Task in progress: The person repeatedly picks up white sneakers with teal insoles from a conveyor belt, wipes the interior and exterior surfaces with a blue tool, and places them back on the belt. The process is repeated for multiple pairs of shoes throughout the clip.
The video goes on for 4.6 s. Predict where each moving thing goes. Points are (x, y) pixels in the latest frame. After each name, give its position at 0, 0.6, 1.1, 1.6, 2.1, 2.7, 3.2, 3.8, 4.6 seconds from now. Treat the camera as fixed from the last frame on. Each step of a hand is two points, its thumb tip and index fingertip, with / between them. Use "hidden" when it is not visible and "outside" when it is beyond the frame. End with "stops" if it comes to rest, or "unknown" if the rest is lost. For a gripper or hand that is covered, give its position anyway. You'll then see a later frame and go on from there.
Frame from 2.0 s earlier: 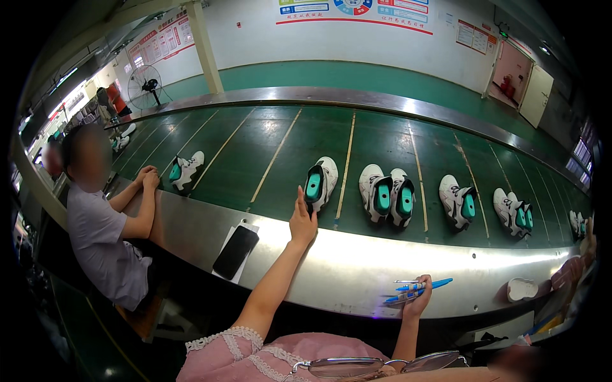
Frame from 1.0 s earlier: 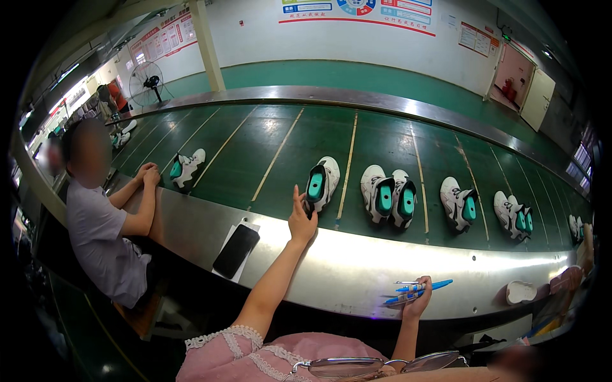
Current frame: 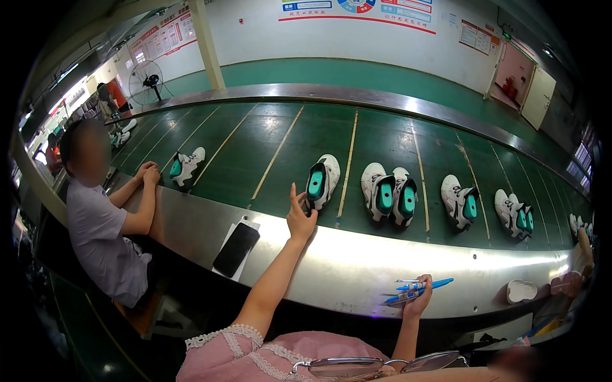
left hand: (313, 209)/(293, 184) (314, 206)/(293, 185) (315, 208)/(294, 185) (314, 210)/(296, 185) (314, 212)/(297, 185) (313, 216)/(298, 195) (313, 215)/(299, 194) (312, 215)/(299, 199) (199, 192)/(171, 193)
right hand: (431, 279)/(422, 284) (430, 279)/(422, 284) (431, 279)/(422, 284) (430, 278)/(421, 284) (430, 278)/(422, 283) (430, 279)/(422, 284) (430, 279)/(421, 284) (429, 278)/(423, 283) (427, 268)/(422, 269)

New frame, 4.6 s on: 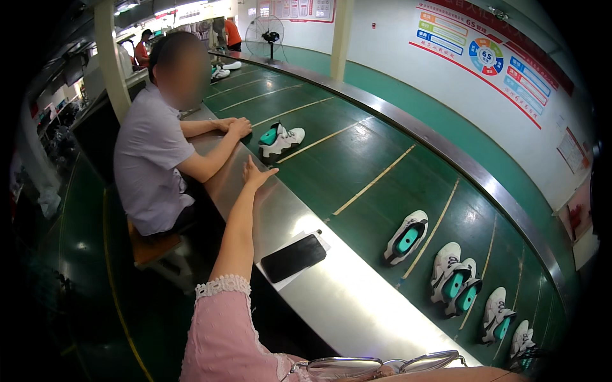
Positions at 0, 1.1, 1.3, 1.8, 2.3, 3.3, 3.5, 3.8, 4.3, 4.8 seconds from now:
white sneaker with teal insole: (280, 140) (333, 180) (345, 241) (377, 318) (366, 313) outside outside outside outside outside
bundle of blue pen tools: hidden (419, 379) (419, 375) (419, 377) (422, 376) outside outside outside outside outside
left hand: (276, 171)/(246, 155) (315, 187)/(309, 179) (311, 244)/(316, 229) (338, 342)/(335, 297) (393, 280)/(391, 271) (408, 364)/(421, 342) (406, 365)/(420, 343) (405, 368)/(421, 345) (405, 373)/(425, 353) (411, 375)/(426, 356)
right hand: (439, 359)/(434, 358) (437, 375)/(431, 376) (437, 373)/(428, 373) (437, 375)/(427, 375) (439, 373)/(431, 373) outside outside outside outside outside

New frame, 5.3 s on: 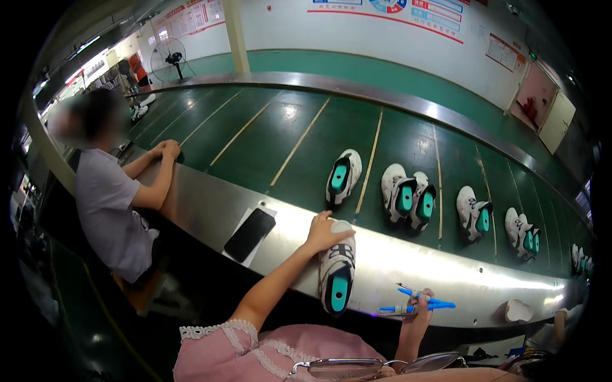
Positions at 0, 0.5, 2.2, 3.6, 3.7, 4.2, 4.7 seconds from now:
white sneaker with teal insole: (337, 267) (337, 268) (352, 268) (333, 268) (329, 250) (310, 193) (320, 170)
bundle of blue pen tools: (419, 303) (413, 301) (416, 310) (417, 284) (416, 285) (410, 293) (410, 293)
left hand: (351, 231)/(337, 224) (333, 321)/(342, 326) (363, 307)/(371, 252) (350, 327)/(354, 317) (350, 314)/(348, 293) (313, 204)/(308, 207) (312, 172)/(310, 176)
right hand: (423, 295)/(425, 292) (421, 290)/(412, 297) (419, 305)/(408, 302) (426, 275)/(418, 281) (424, 276)/(416, 282) (421, 284)/(414, 289) (422, 283)/(414, 288)

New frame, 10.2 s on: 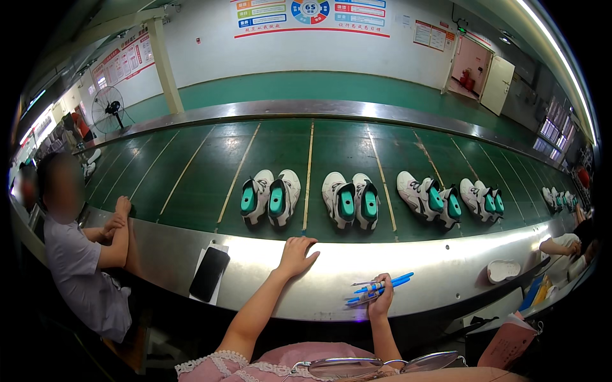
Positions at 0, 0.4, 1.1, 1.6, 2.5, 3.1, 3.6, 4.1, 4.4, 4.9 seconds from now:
bundle of blue pen tools: (379, 288) (379, 288) (379, 289) (379, 288) (379, 289) (379, 289) (379, 287) (366, 266) (358, 254) (343, 258)
right hand: (388, 277)/(380, 282) (388, 277)/(380, 282) (389, 276)/(381, 282) (389, 276)/(380, 282) (389, 277)/(380, 282) (390, 276)/(381, 282) (388, 276)/(381, 281) (388, 267)/(385, 271) (361, 245)/(357, 252) (339, 242)/(339, 254)

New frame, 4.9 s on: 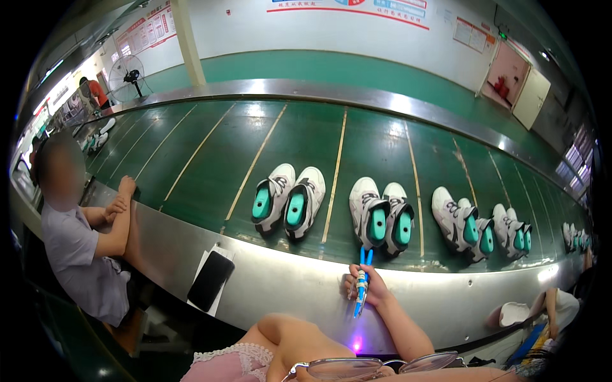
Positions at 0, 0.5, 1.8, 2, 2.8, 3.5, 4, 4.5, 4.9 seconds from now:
bundle of blue pen tools: (362, 283) (361, 283) (360, 284) (358, 283) (355, 279) (364, 259) (356, 277) (363, 275) (361, 278)
left hand: (312, 376)/(340, 372) (322, 376)/(345, 376) (323, 380)/(339, 378) (326, 377)/(340, 373) (359, 349)/(425, 373) (367, 329)/(401, 334) (322, 240)/(325, 241) (327, 233)/(326, 236) (333, 241)/(329, 241)
right hand: (361, 264)/(359, 277) (359, 266)/(357, 280) (359, 267)/(351, 276) (357, 267)/(350, 277) (354, 265)/(347, 273) (354, 267)/(347, 274) (355, 261)/(350, 268) (362, 257)/(357, 266) (359, 261)/(355, 270)

